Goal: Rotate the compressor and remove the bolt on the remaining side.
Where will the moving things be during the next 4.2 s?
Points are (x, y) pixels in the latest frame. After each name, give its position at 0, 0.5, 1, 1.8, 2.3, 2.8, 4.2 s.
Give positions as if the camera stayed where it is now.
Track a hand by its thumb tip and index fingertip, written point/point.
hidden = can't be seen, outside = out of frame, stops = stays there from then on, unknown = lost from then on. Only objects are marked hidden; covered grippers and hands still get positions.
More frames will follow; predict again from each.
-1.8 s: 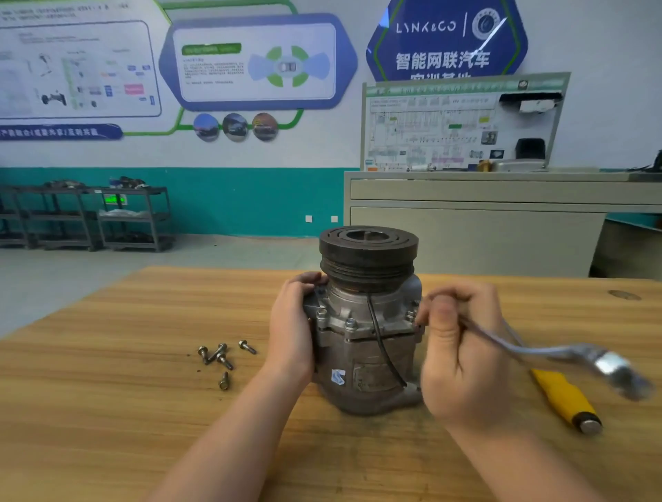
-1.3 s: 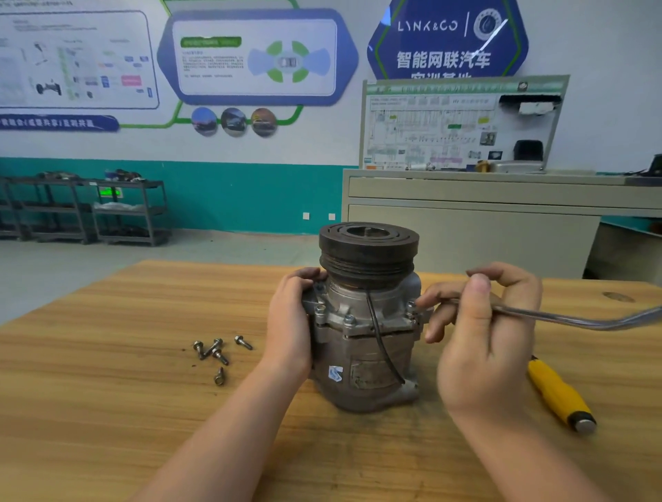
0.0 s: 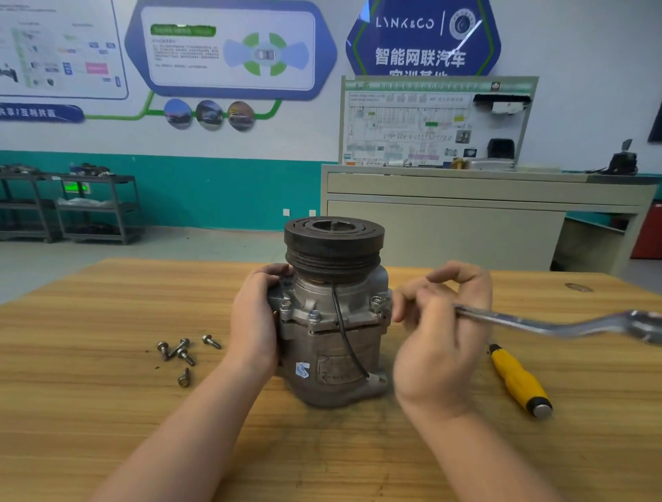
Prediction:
silver offset ring wrench: (502, 320) (456, 269) (455, 289) (499, 303) (500, 265) (462, 306) (439, 280)
right hand: (422, 286)/(430, 277) (444, 255)/(435, 259) (397, 277)/(383, 279) (447, 280)/(445, 276) (470, 243)/(459, 256) (399, 280)/(398, 277) (433, 266)/(419, 266)

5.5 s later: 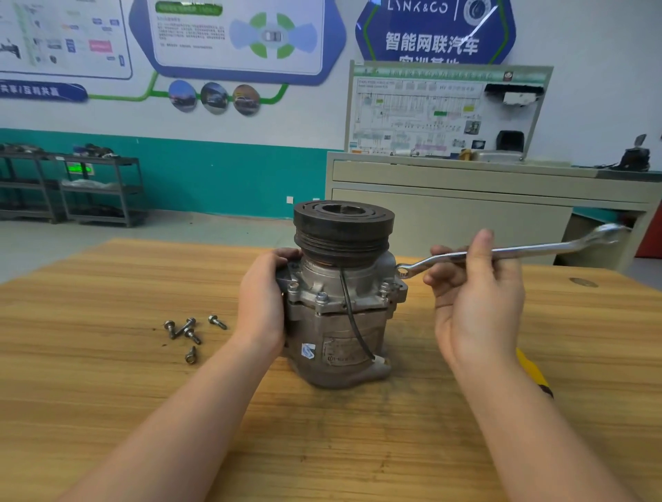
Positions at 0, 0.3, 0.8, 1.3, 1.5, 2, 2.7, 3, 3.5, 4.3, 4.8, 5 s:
silver offset ring wrench: (502, 253) (477, 268) (479, 264) (501, 250) (431, 291) (454, 272) (432, 263) (436, 262) (437, 261) (440, 265) stops
right hand: (484, 230)/(470, 241) (411, 252)/(404, 267) (453, 251)/(433, 260) (442, 229)/(427, 255) (394, 257)/(385, 284) (436, 260)/(442, 259) (370, 288)/(379, 282) (371, 289)/(381, 286) (387, 287)/(383, 283) (371, 286)/(384, 286) (380, 285)/(373, 280) (378, 287)/(378, 286)

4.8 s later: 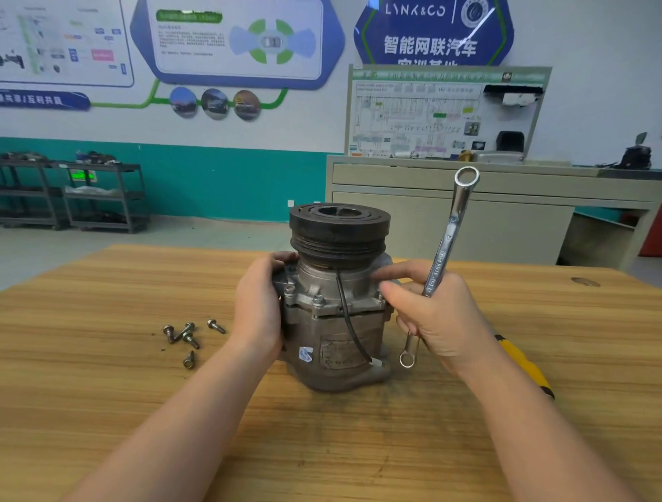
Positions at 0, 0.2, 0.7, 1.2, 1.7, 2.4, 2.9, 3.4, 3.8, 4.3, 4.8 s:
silver offset ring wrench: (438, 266) (435, 268) (445, 259) (454, 259) (464, 256) (440, 304) (338, 348) (420, 281) (501, 260) (368, 316) (446, 255)
grey metal compressor with pulley: (336, 298) (336, 299) (337, 298) (337, 298) (337, 298) (335, 297) (333, 295) (315, 300) (308, 308) stops
short steel bolt: (381, 289) (380, 284) (388, 272) (377, 272) (294, 296) (207, 323) stops
short steel bolt: (318, 301) (318, 301) (318, 301) (318, 301) (318, 301) (318, 299) (349, 298) (371, 296) (375, 293) stops
left hand: (281, 262)/(302, 255) (281, 261)/(303, 254) (277, 241)/(278, 231) (385, 279)/(368, 248) (206, 295)/(203, 300) (282, 246)/(305, 251) (289, 264)/(308, 260) (287, 279)/(293, 259) (358, 345)/(250, 251) (343, 360)/(250, 271) (344, 360)/(279, 277)
right hand: (377, 287)/(370, 282) (376, 289)/(375, 288) (382, 269)/(385, 275) (374, 263)/(377, 263) (437, 238)/(435, 222) (389, 272)/(363, 268) (302, 306)/(310, 306) (413, 283)/(414, 275) (483, 238)/(473, 247) (353, 291)/(356, 291) (432, 251)/(436, 245)

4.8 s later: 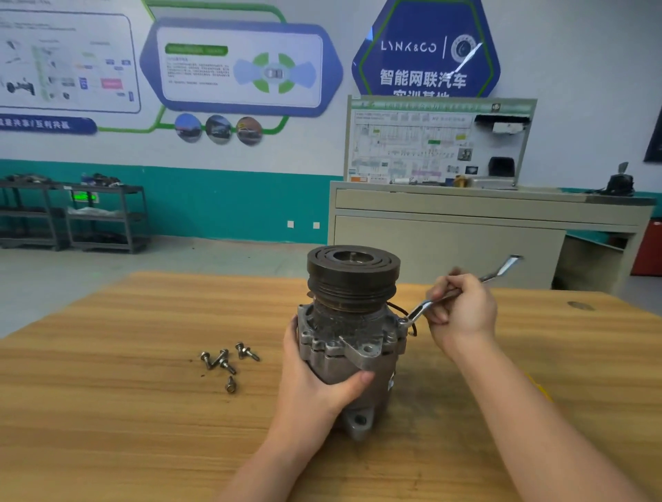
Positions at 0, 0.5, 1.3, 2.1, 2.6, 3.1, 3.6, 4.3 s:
silver offset ring wrench: (460, 289) (517, 290) (484, 327) (510, 346) (505, 320) (503, 292) (377, 352) (500, 299)
grey metal compressor with pulley: (352, 338) (350, 338) (347, 333) (370, 348) (363, 342) (363, 341) (363, 340) (356, 335)
left hand: (380, 384)/(315, 309) (363, 375)/(301, 304) (381, 374)/(298, 306) (376, 362)/(309, 314) (378, 367)/(311, 311) (379, 369)/(311, 306) (353, 348)/(303, 299) (300, 288)/(326, 286)
right hand: (447, 284)/(451, 280) (499, 275)/(489, 286) (445, 307)/(424, 305) (482, 319)/(465, 316) (485, 304)/(480, 298) (489, 278)/(479, 283) (381, 324)/(375, 327) (498, 284)/(480, 289)

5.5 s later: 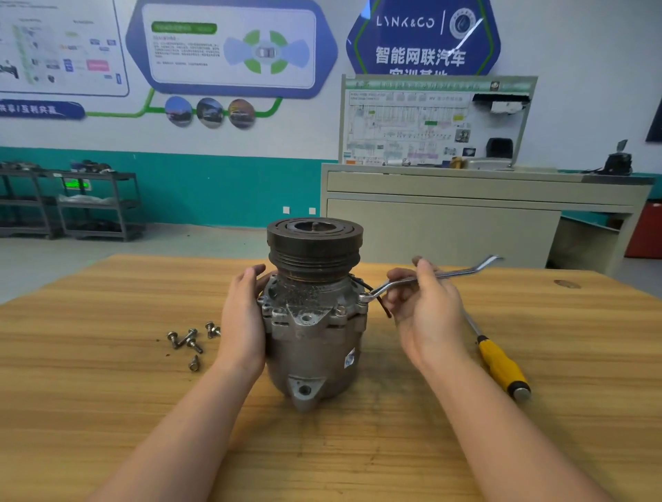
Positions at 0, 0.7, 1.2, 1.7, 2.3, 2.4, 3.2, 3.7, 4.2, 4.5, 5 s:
silver offset ring wrench: (434, 276) (427, 301) (464, 284) (457, 255) (413, 323) (449, 298) (379, 319) (398, 272) (454, 255) (328, 330) (415, 280)
left hand: (251, 266)/(271, 260) (263, 287)/(278, 266) (265, 280)/(285, 266) (266, 279)/(285, 266) (265, 278)/(286, 269) (266, 276)/(286, 266) (269, 282)/(286, 272) (268, 280)/(286, 267) (271, 281)/(289, 266) (271, 278)/(284, 269) (270, 279)/(289, 270)
right hand: (425, 262)/(412, 260) (384, 271)/(373, 285) (438, 260)/(423, 265) (440, 248)/(428, 252) (362, 288)/(357, 286) (413, 273)/(391, 272) (357, 290)/(355, 300) (390, 264)/(389, 263) (422, 246)/(415, 259) (333, 299)/(336, 304) (398, 270)/(394, 274)

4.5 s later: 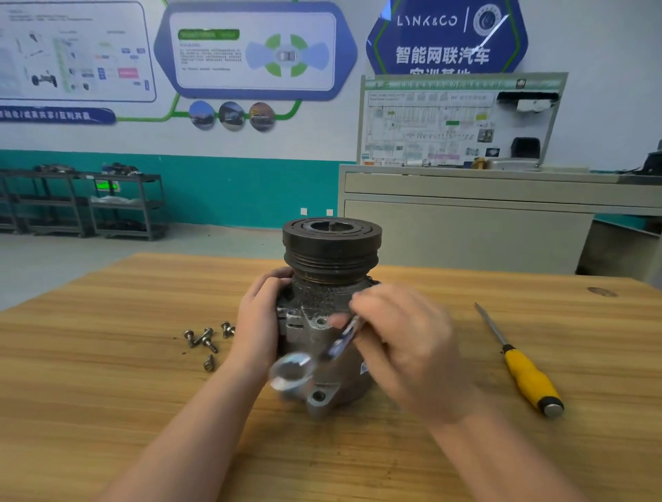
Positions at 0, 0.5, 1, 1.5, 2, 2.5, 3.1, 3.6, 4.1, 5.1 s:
silver offset ring wrench: (344, 335) (437, 284) (484, 265) (482, 304) (468, 280) (464, 292) (447, 268) (442, 253) (489, 305) (465, 256)
right hand: (350, 302)/(353, 307) (418, 273)/(415, 278) (443, 248)/(450, 257) (431, 271)/(423, 279) (462, 256)/(439, 265) (399, 269)/(398, 281) (418, 269)/(420, 273) (411, 246)/(422, 258) (414, 266)/(442, 302) (413, 257)/(425, 283)

